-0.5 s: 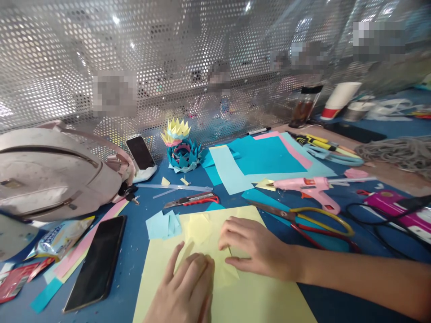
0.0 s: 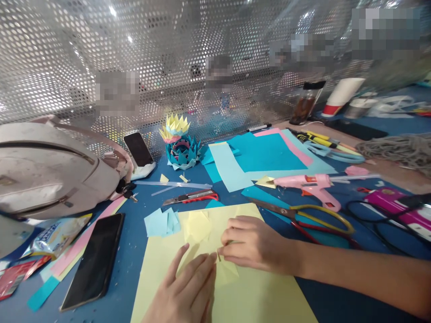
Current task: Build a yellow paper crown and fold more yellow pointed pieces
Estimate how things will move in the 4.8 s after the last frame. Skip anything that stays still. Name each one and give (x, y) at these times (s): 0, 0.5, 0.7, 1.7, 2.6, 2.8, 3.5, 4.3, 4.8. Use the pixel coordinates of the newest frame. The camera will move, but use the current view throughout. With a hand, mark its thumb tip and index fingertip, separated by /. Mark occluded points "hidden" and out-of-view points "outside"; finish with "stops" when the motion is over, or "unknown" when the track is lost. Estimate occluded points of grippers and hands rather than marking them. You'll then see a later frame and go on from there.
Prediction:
left hand: (209, 285)/(219, 269) (211, 289)/(222, 273) (210, 290)/(221, 271) (203, 294)/(218, 282) (208, 285)/(220, 268) (214, 295)/(222, 274) (212, 294)/(220, 271) (214, 297)/(220, 271) (215, 298)/(220, 272)
right hand: (223, 256)/(222, 254) (224, 257)/(223, 254) (226, 258)/(222, 256) (223, 257)/(224, 257) (222, 271)/(226, 245) (222, 257)/(227, 254) (224, 261)/(227, 261) (224, 248)/(230, 254) (227, 254)/(223, 260)

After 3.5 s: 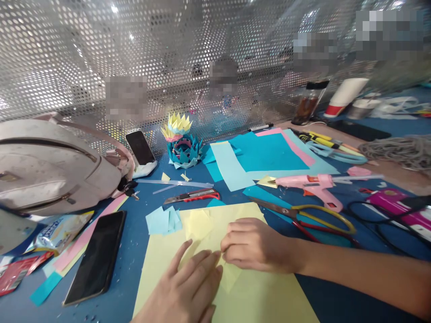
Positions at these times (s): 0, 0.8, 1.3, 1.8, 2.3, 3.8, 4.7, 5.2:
left hand: (213, 291)/(222, 269) (216, 295)/(221, 269) (216, 296)/(221, 270) (216, 295)/(222, 269) (219, 298)/(224, 265) (211, 287)/(222, 276) (206, 285)/(221, 275) (206, 287)/(220, 275)
right hand: (226, 259)/(228, 259) (226, 246)/(232, 252) (229, 253)/(225, 258) (229, 261)/(229, 263) (230, 261)/(228, 261) (228, 263)/(228, 249) (226, 261)/(223, 251) (225, 260)/(225, 256)

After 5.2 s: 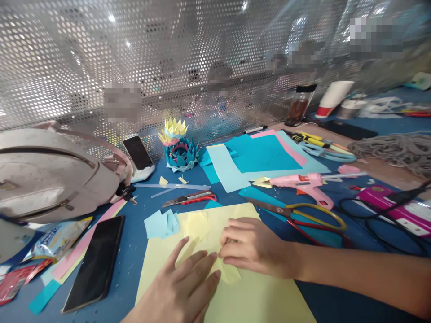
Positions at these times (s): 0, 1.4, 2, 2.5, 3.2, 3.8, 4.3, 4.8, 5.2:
small folded yellow paper piece: (224, 267) (225, 267) (228, 268) (225, 261) (220, 256) stops
left hand: (203, 287)/(218, 275) (209, 291)/(220, 282) (209, 286)/(223, 269) (210, 285)/(221, 265) (209, 287)/(220, 265) stops
right hand: (221, 260)/(222, 256) (222, 253)/(229, 255) (224, 262)/(225, 261) (221, 247)/(219, 244) (223, 255)/(210, 241) (221, 244)/(214, 229) (222, 251)/(212, 237) (219, 252)/(213, 247) (220, 251)/(218, 243)

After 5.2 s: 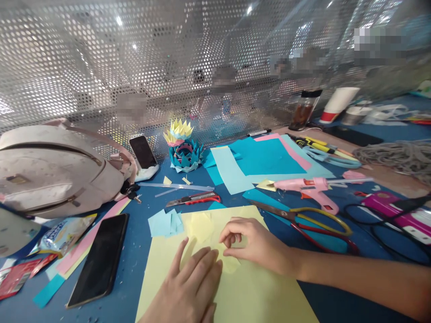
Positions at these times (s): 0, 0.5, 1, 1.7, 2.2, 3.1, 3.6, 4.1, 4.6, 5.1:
left hand: (213, 289)/(222, 265) (214, 290)/(222, 265) (213, 289)/(221, 263) (212, 288)/(224, 261) (214, 290)/(225, 262) (214, 290)/(225, 265) (224, 294)/(226, 269) (222, 291)/(227, 273) (221, 291)/(227, 274) (216, 288)/(224, 275)
right hand: (224, 252)/(222, 244) (226, 256)/(220, 256) (228, 256)/(220, 259) (227, 258)/(219, 262) (227, 257)/(217, 254) (232, 247)/(234, 251) (229, 273)/(222, 247) (233, 265)/(218, 250) (227, 253)/(219, 248) (224, 264)/(220, 262)

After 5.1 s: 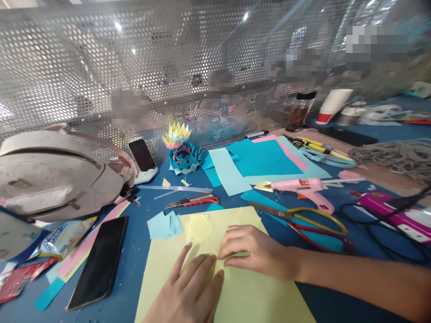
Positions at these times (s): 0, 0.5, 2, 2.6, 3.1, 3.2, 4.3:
left hand: (215, 288)/(222, 275) (215, 287)/(221, 275) (215, 290)/(224, 267) (216, 291)/(226, 268) (212, 287)/(225, 270) (210, 286)/(223, 274) (202, 286)/(225, 273)
right hand: (222, 264)/(219, 262) (227, 262)/(221, 267) (222, 262)/(215, 257) (230, 268)/(229, 260) (230, 258)/(242, 262) (228, 251)/(236, 258) (229, 248)/(230, 251)

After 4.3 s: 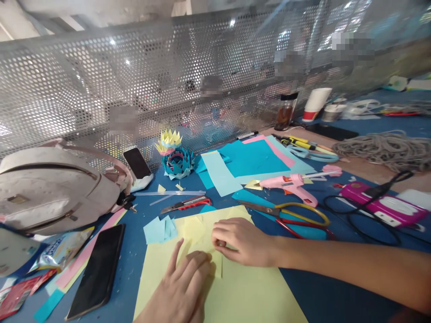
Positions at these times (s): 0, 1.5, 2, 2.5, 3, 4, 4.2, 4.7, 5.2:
small folded yellow paper piece: (215, 261) (218, 261) (228, 264) (229, 264) (224, 268) (222, 263) stops
left hand: (194, 283)/(215, 269) (205, 282)/(220, 271) (213, 287)/(220, 270) (212, 293)/(223, 263) (209, 298)/(223, 283) (207, 280)/(215, 277) (210, 280)/(217, 263) (211, 279)/(217, 263) (211, 277)/(217, 263)
right hand: (219, 246)/(220, 248) (226, 265)/(234, 261) (227, 257)/(216, 257) (224, 255)/(228, 249) (219, 254)/(222, 252) (223, 244)/(224, 248) (224, 243)/(224, 248) (219, 248)/(226, 254) (219, 248)/(220, 251)

